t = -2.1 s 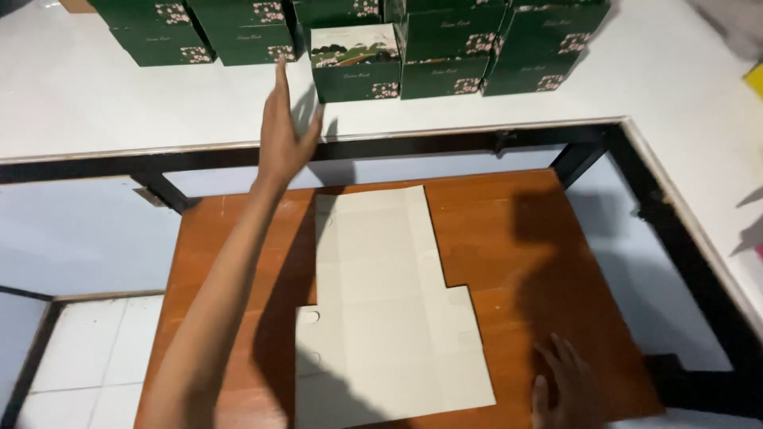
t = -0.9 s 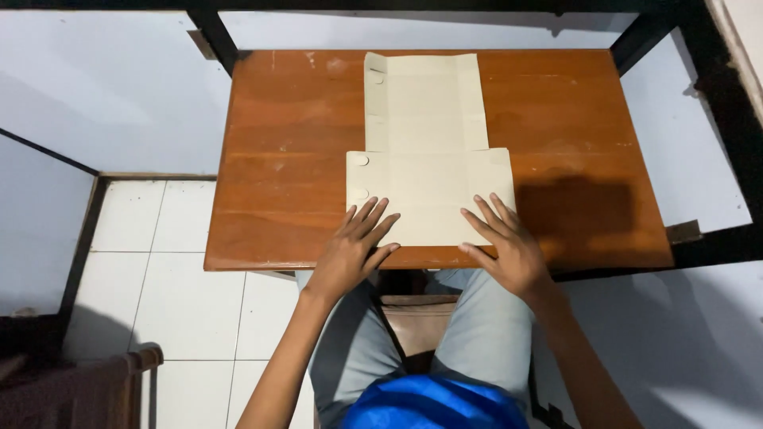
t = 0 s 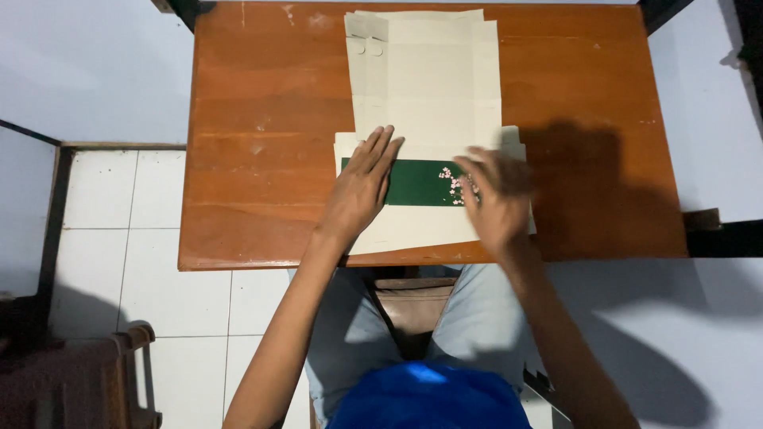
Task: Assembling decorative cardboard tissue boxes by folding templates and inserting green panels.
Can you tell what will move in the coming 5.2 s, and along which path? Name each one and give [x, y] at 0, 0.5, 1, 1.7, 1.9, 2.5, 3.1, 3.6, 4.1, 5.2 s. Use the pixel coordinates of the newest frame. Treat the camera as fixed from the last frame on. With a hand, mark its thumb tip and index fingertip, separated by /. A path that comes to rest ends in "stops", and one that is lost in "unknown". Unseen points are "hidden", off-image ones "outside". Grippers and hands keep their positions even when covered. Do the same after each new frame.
cream and green cardboard box template: [423, 117] [432, 123] [427, 129] [432, 127] [429, 142] [427, 154] [428, 157] [426, 164] [430, 163] [433, 163]
left hand: [386, 169]/[403, 138] [402, 176]/[405, 137] [402, 176]/[405, 136] [407, 184]/[405, 160] [430, 255]/[421, 230] [439, 254]/[442, 222] [441, 250]/[446, 221] [430, 256]/[437, 226] [359, 274]/[336, 242] [432, 255]/[409, 215]
right hand: [461, 175]/[457, 162] [424, 244]/[423, 199] [452, 246]/[448, 203] [473, 252]/[480, 211] [522, 269]/[527, 231] [433, 285]/[453, 242] [444, 274]/[470, 228] [433, 308]/[451, 270] [412, 276]/[421, 234] [425, 278]/[423, 234]

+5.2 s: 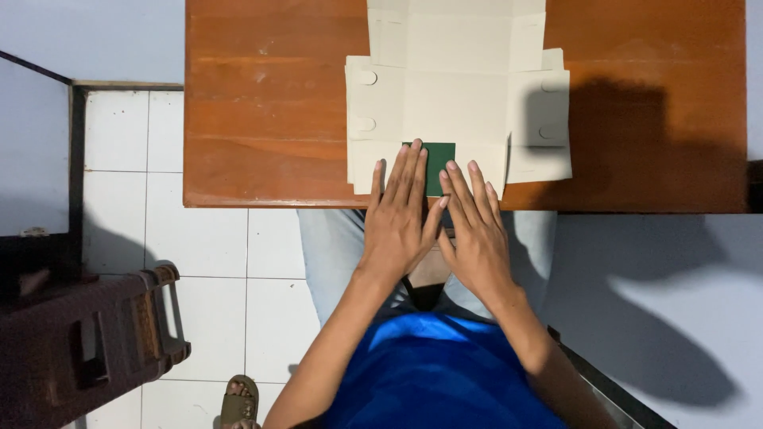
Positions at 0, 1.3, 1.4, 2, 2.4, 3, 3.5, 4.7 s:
left hand: [450, 197]/[426, 151] [362, 152]/[343, 114] [363, 150]/[346, 115] [365, 152]/[349, 117] [375, 144]/[364, 104] [367, 108]/[349, 78] [367, 95]/[349, 64] [360, 126]/[361, 89]

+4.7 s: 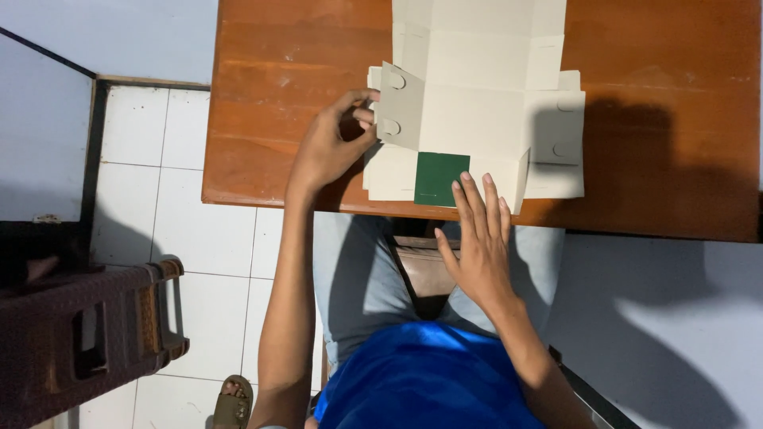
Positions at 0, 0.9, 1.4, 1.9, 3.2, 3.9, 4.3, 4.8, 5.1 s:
cream and green cardboard box template: [476, 102] [479, 93] [477, 92] [479, 88] [475, 81] [472, 73] [470, 78] [468, 89] [467, 89]
left hand: [377, 133]/[381, 98] [429, 152]/[447, 105] [431, 159]/[447, 116] [452, 133]/[444, 89] [444, 140]/[438, 98] [441, 139]/[462, 95] [456, 146]/[487, 126] [456, 150]/[487, 126] [468, 150]/[487, 126]
right hand: [437, 230]/[453, 184] [415, 219]/[433, 171] [415, 203]/[442, 150] [409, 202]/[439, 155] [573, 138]/[594, 115] [547, 137]/[549, 115] [514, 133]/[511, 117] [506, 152]/[513, 98] [518, 134]/[511, 98]

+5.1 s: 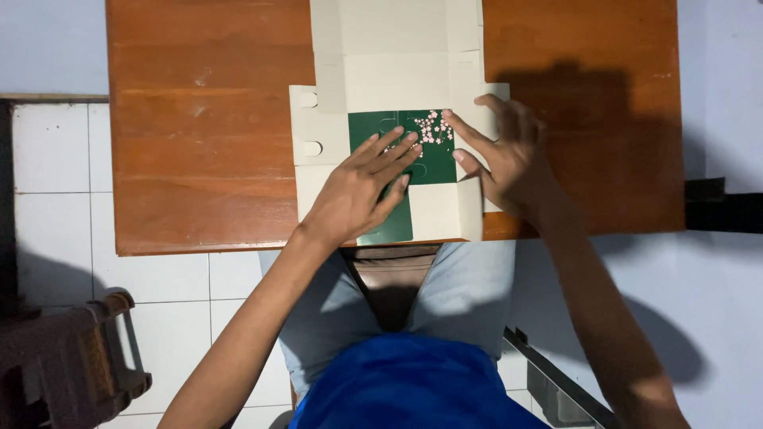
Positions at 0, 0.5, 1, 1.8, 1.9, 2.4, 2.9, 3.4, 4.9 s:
cream and green cardboard box template: [399, 111] [401, 114] [400, 116] [401, 119] [401, 119] [398, 124] [401, 126] [402, 132] [403, 88]
left hand: [407, 177]/[423, 148] [408, 175]/[421, 150] [404, 175]/[421, 147] [405, 176]/[423, 148] [405, 174]/[421, 149] [404, 174]/[421, 148] [404, 174]/[423, 150] [379, 171]/[419, 152] [372, 189]/[369, 147]
right hand: [457, 154]/[446, 116] [452, 141]/[448, 113] [446, 129]/[450, 115] [444, 118]/[456, 81] [443, 116]/[455, 81] [487, 154]/[487, 139] [415, 253]/[429, 210] [449, 198]/[446, 174] [488, 136]/[507, 125]

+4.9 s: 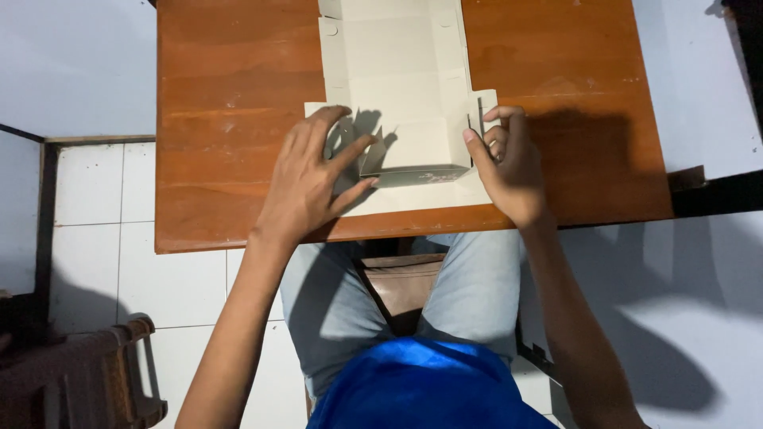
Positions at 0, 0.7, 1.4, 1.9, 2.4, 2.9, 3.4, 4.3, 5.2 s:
cream and green cardboard box template: [399, 95] [399, 100] [411, 102] [428, 92] [430, 90] [428, 97] [418, 98] [407, 98] [382, 104]
left hand: [377, 179]/[373, 143] [428, 198]/[415, 145] [471, 170]/[473, 154] [474, 169]/[467, 148] [480, 169]/[469, 152] [469, 168]/[465, 155] [471, 167]/[466, 153] [467, 174]/[458, 162] [339, 172]/[345, 171]
right hand: [476, 133]/[492, 124] [472, 135]/[463, 115] [489, 149]/[481, 159] [490, 156]/[494, 181] [492, 158]/[480, 167] [485, 170]/[479, 149] [484, 178]/[479, 153] [477, 158]/[467, 153] [357, 176]/[347, 150]

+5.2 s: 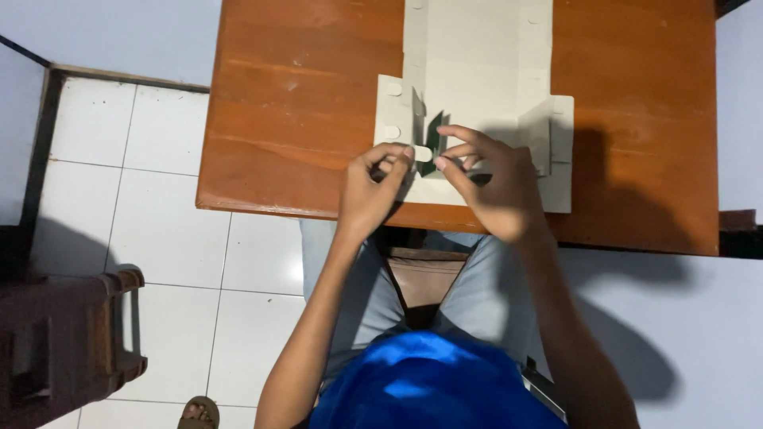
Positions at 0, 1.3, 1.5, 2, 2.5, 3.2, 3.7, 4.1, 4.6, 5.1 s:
cream and green cardboard box template: [479, 91] [473, 95] [474, 92] [479, 92] [488, 86] [505, 79] [500, 77] [490, 78] stops
left hand: [411, 155]/[415, 154] [427, 155]/[426, 165] [427, 146]/[431, 162] [442, 151]/[424, 158] [439, 152]/[430, 159] [430, 114]/[419, 88] [422, 124]/[430, 90] [440, 100]/[451, 98] [442, 95]/[451, 89] [443, 94]/[452, 81]
right hand: [441, 163]/[437, 133] [433, 159]/[432, 143] [431, 153]/[433, 122] [442, 153]/[442, 160] [445, 150]/[428, 148] [565, 125]/[572, 111] [557, 120]/[548, 89] [521, 109]/[518, 107] [519, 113]/[515, 92] [516, 111]/[518, 89]

